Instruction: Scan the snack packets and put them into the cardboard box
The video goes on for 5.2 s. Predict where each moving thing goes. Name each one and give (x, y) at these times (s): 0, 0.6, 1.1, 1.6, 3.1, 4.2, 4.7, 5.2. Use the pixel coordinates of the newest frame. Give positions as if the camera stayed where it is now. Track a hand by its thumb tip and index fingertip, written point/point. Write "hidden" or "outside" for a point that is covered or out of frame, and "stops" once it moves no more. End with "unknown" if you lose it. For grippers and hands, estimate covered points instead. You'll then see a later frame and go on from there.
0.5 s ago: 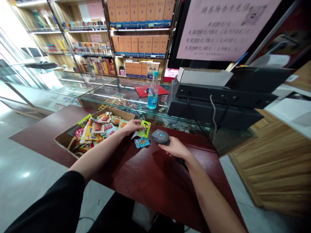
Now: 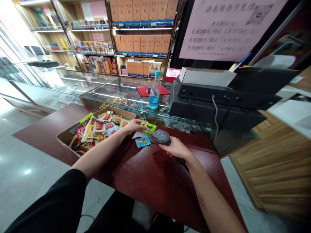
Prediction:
gray handheld barcode scanner: (162, 137) (162, 137) (163, 137) (162, 137) (158, 141) (153, 149) (126, 159) (65, 183)
lime green snack packet: (148, 127) (148, 130) (136, 119) hidden hidden hidden hidden hidden
small blue snack packet: (143, 142) (143, 142) (143, 142) (143, 142) (145, 129) hidden hidden hidden
left hand: (149, 129)/(146, 126) (148, 130)/(146, 127) (136, 120)/(133, 117) (109, 118)/(107, 116) (148, 128)/(145, 125) (121, 157)/(123, 148) (133, 167)/(138, 154) (73, 191)/(87, 175)
right hand: (160, 145)/(163, 146) (160, 146)/(163, 148) (159, 146)/(162, 145) (159, 145)/(162, 145) (157, 149)/(159, 150) (146, 157)/(150, 153) (123, 157)/(130, 138) (117, 144)/(112, 133)

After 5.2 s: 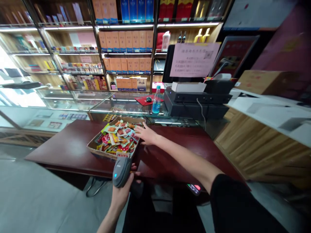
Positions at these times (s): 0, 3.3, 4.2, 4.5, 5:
gray handheld barcode scanner: (122, 172) hidden (174, 142) (189, 128) (183, 122)
shallow cardboard box: (117, 139) (110, 144) (130, 139) stops
heap of assorted snack packets: (118, 137) (177, 137) stops
right hand: (142, 142)/(136, 134) (129, 157)/(134, 156) (173, 154)/(174, 137) (187, 135)/(185, 131) (183, 130)/(181, 129)

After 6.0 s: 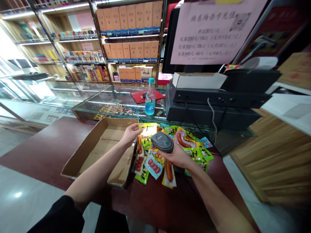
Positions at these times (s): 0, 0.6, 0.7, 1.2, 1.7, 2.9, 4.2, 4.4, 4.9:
gray handheld barcode scanner: (163, 142) (163, 143) (164, 142) (175, 138) (175, 138) (169, 144) (174, 141) stops
lime green snack packet: (148, 129) (141, 125) (134, 124) (96, 156) stops
lime green snack packet: hidden hidden hidden hidden hidden (151, 135) (112, 148) stops
left hand: (147, 129)/(145, 127) (140, 127)/(137, 125) (132, 126)/(129, 124) (144, 129)/(141, 128) (149, 143)/(147, 140) (151, 136)/(148, 134) (160, 141)/(157, 139) (158, 147)/(156, 144) (156, 141)/(152, 137)
right hand: (157, 153)/(155, 145) (159, 154)/(155, 147) (160, 154)/(158, 149) (170, 150)/(171, 150) (173, 151)/(174, 152) (172, 157)/(170, 154) (175, 154)/(173, 154) (176, 154)/(174, 153) (175, 155)/(177, 157)

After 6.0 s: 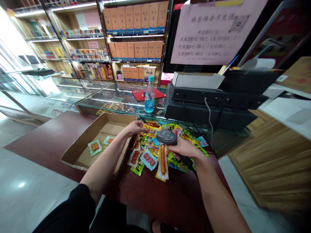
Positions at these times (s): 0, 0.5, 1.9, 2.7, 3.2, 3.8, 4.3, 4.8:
gray handheld barcode scanner: (167, 137) (165, 139) (172, 136) (158, 144) (157, 144) (159, 144) (167, 139) (172, 137)
small yellow snack packet: (150, 129) (108, 125) (97, 140) stops
small blue snack packet: hidden hidden (157, 132) (141, 130) (141, 130) (107, 128) (103, 141) (103, 141)
left hand: (149, 131)/(144, 127) (108, 127)/(104, 124) (159, 138)/(156, 134) (143, 129)/(140, 127) (143, 130)/(140, 128) (111, 126)/(109, 123) (143, 132)/(140, 129) (151, 148)/(151, 143)
right hand: (167, 150)/(170, 150) (163, 151)/(168, 152) (172, 148)/(173, 147) (160, 157)/(159, 154) (159, 157)/(159, 152) (157, 157)/(160, 156) (166, 151)/(168, 152) (170, 149)/(168, 149)

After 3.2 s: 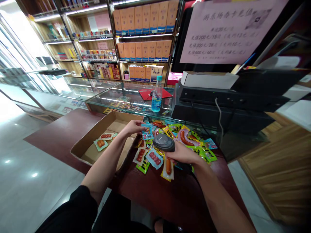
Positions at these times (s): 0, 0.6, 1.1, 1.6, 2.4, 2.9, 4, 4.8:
gray handheld barcode scanner: (164, 143) (165, 143) (174, 139) (179, 137) (171, 141) (170, 140) (169, 142) (175, 138)
small blue snack packet: (147, 129) (115, 125) (110, 138) stops
small yellow snack packet: hidden hidden hidden hidden (156, 129) (154, 128) (119, 120) (115, 130)
left hand: (149, 129)/(147, 126) (119, 123)/(117, 121) (149, 131)/(147, 128) (157, 147)/(157, 143) (157, 132)/(153, 126) (157, 129)/(152, 126) (119, 121)/(114, 118) (160, 138)/(159, 133)
right hand: (166, 156)/(165, 151) (163, 156)/(166, 155) (173, 151)/(174, 151) (177, 149)/(175, 149) (171, 153)/(172, 153) (171, 154)/(173, 152) (166, 153)/(170, 154) (173, 150)/(175, 152)

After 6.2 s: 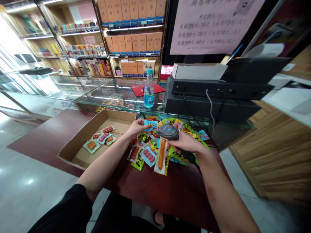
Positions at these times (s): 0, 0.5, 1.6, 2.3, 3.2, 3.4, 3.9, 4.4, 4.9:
small blue snack packet: (151, 126) (151, 126) (103, 148) stops
long yellow sausage packet: (161, 155) (161, 155) (161, 155) (162, 154) (156, 139) (152, 129) (147, 121) stops
left hand: (153, 126)/(147, 124) (152, 127)/(147, 125) (116, 119)/(114, 118) (161, 143)/(158, 139) (160, 139)/(158, 137) (155, 128)/(153, 124) (150, 120)/(145, 116) stops
right hand: (167, 144)/(164, 141) (167, 143)/(165, 142) (164, 145)/(165, 144) (169, 142)/(172, 144) (169, 142)/(171, 143) (168, 144)/(169, 145) (167, 148)/(165, 144) (166, 149)/(164, 143) (167, 148)/(167, 145)

